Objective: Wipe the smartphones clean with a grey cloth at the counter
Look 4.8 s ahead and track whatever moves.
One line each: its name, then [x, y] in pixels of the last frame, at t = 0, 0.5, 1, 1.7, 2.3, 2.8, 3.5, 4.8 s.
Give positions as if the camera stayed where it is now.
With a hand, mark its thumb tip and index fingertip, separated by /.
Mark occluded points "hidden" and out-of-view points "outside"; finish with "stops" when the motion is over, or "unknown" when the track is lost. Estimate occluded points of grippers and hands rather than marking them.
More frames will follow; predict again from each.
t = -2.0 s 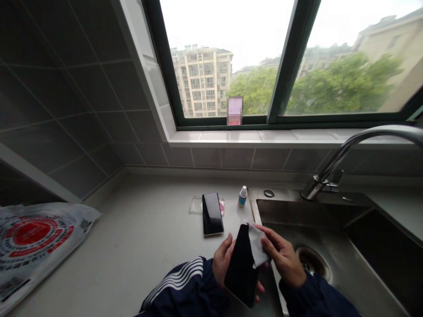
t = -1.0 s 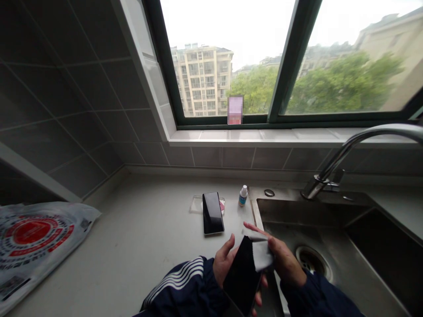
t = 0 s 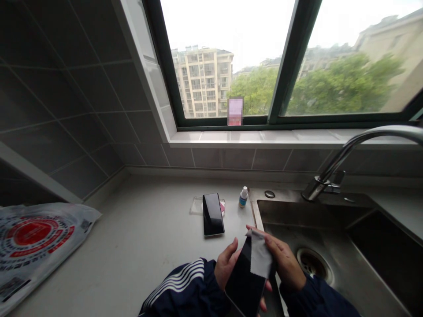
lilac smartphone: hidden hidden [250, 278] [252, 285] [255, 292] [255, 289] [251, 281] [252, 284]
grey cloth: [260, 254] [262, 259] [262, 257] [262, 261] [266, 266] [263, 260] [260, 251] [260, 253]
right hand: [264, 234]/[249, 229] [264, 235]/[249, 227] [261, 238]/[262, 242] [257, 244]/[252, 238] [259, 250]/[255, 250] [258, 244]/[257, 244] [257, 241]/[254, 239] [257, 243]/[254, 240]

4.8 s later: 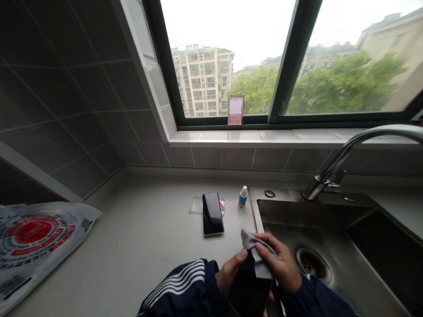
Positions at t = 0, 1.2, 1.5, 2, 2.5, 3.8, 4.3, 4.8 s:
lilac smartphone: [252, 283] [252, 284] [252, 284] [252, 282] [252, 283] [253, 280] [250, 275] [249, 274]
grey cloth: [260, 253] [260, 253] [260, 254] [260, 251] [260, 252] [256, 249] [246, 246] [246, 244]
left hand: [241, 248]/[274, 284] [245, 252]/[272, 283] [245, 253]/[271, 274] [247, 252]/[270, 263] [246, 251]/[271, 268] [241, 245]/[262, 245] [235, 238]/[255, 232] [233, 236]/[254, 238]
right hand: [257, 243]/[254, 239] [256, 243]/[254, 242] [256, 242]/[257, 244] [256, 241]/[263, 247] [256, 240]/[257, 243] [259, 243]/[252, 232] [250, 261]/[241, 240] [253, 263]/[241, 250]

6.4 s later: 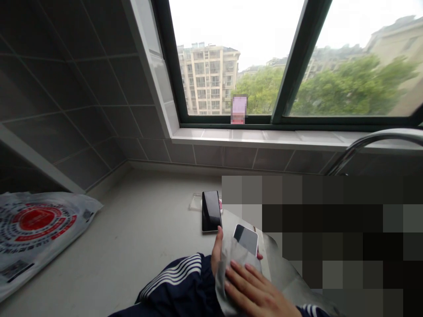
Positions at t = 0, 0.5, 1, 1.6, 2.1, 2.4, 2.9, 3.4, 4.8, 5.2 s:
lilac smartphone: [243, 254] [240, 267] [241, 256] [240, 262] [242, 258] [243, 255] [244, 272] [247, 270] [252, 233] [244, 245]
grey cloth: [235, 272] [242, 244] [236, 269] [251, 267] [249, 244] [240, 271] [244, 252] [249, 248] [267, 253] [263, 272]
left hand: [220, 225]/[259, 252] [224, 229]/[251, 232] [221, 226]/[261, 247] [223, 225]/[256, 232] unknown
right hand: [240, 309]/[225, 283] [243, 270]/[235, 240] [239, 312]/[230, 292] outside/[252, 290] [250, 281]/[242, 252] outside/[229, 284] [244, 293]/[237, 257] [253, 273]/[248, 242] [274, 241]/[267, 231] [263, 245]/[251, 243]

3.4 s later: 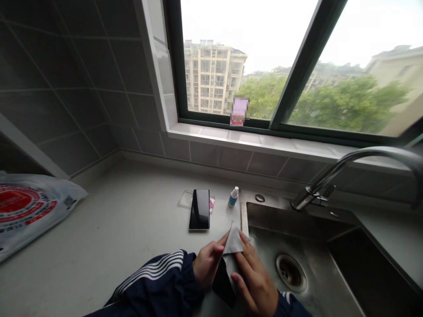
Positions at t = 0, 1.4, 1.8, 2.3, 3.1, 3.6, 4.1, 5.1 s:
lilac smartphone: [229, 271] [238, 235] [229, 246] [221, 240] [229, 253] [231, 275] [225, 248] [230, 276]
grey cloth: [233, 249] [251, 255] [245, 274] [255, 253] [232, 261] [241, 255] [227, 270] [238, 255]
left hand: [225, 247]/[239, 231] [223, 238]/[224, 222] [225, 264]/[228, 224] [209, 225]/[230, 227] [222, 238]/[240, 246] [230, 252]/[250, 262] [216, 230]/[237, 241] [230, 255]/[248, 259]
right hand: [234, 275]/[233, 244] [258, 244]/[253, 234] [248, 248]/[236, 244] [262, 236]/[260, 236] outside/[228, 257] [236, 290]/[235, 248] outside/[220, 268] [236, 296]/[232, 250]

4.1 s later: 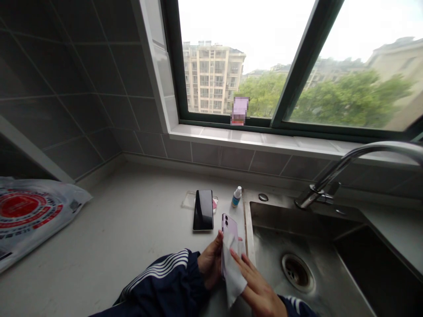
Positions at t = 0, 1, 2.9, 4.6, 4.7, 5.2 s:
lilac smartphone: [230, 248] [236, 276] [236, 272] [233, 254] [227, 247] [238, 265]
grey cloth: [233, 271] [244, 255] [249, 249] [237, 266] [235, 271] [240, 267]
left hand: [221, 230]/[242, 241] [236, 256]/[254, 260] [233, 254]/[250, 256] [225, 242]/[242, 243] [217, 233]/[237, 233] [234, 261]/[249, 255]
right hand: outside/[226, 269] [243, 297]/[237, 251] [242, 291]/[242, 247] outside/[232, 260] outside/[227, 270] outside/[234, 261]

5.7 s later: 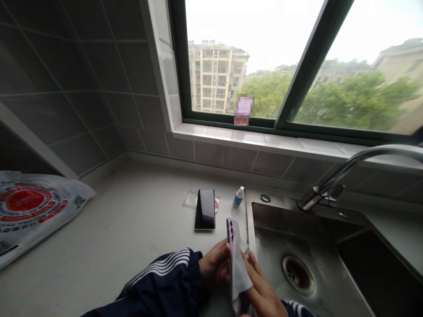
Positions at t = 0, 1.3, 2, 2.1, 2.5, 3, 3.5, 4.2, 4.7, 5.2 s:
lilac smartphone: [235, 258] hidden [182, 204] stops
grey cloth: [241, 274] [237, 287] [235, 288] stops
right hand: outside/[236, 263] [245, 288]/[237, 286] [243, 289]/[235, 289] [243, 289]/[234, 290] [242, 289]/[233, 291] stops

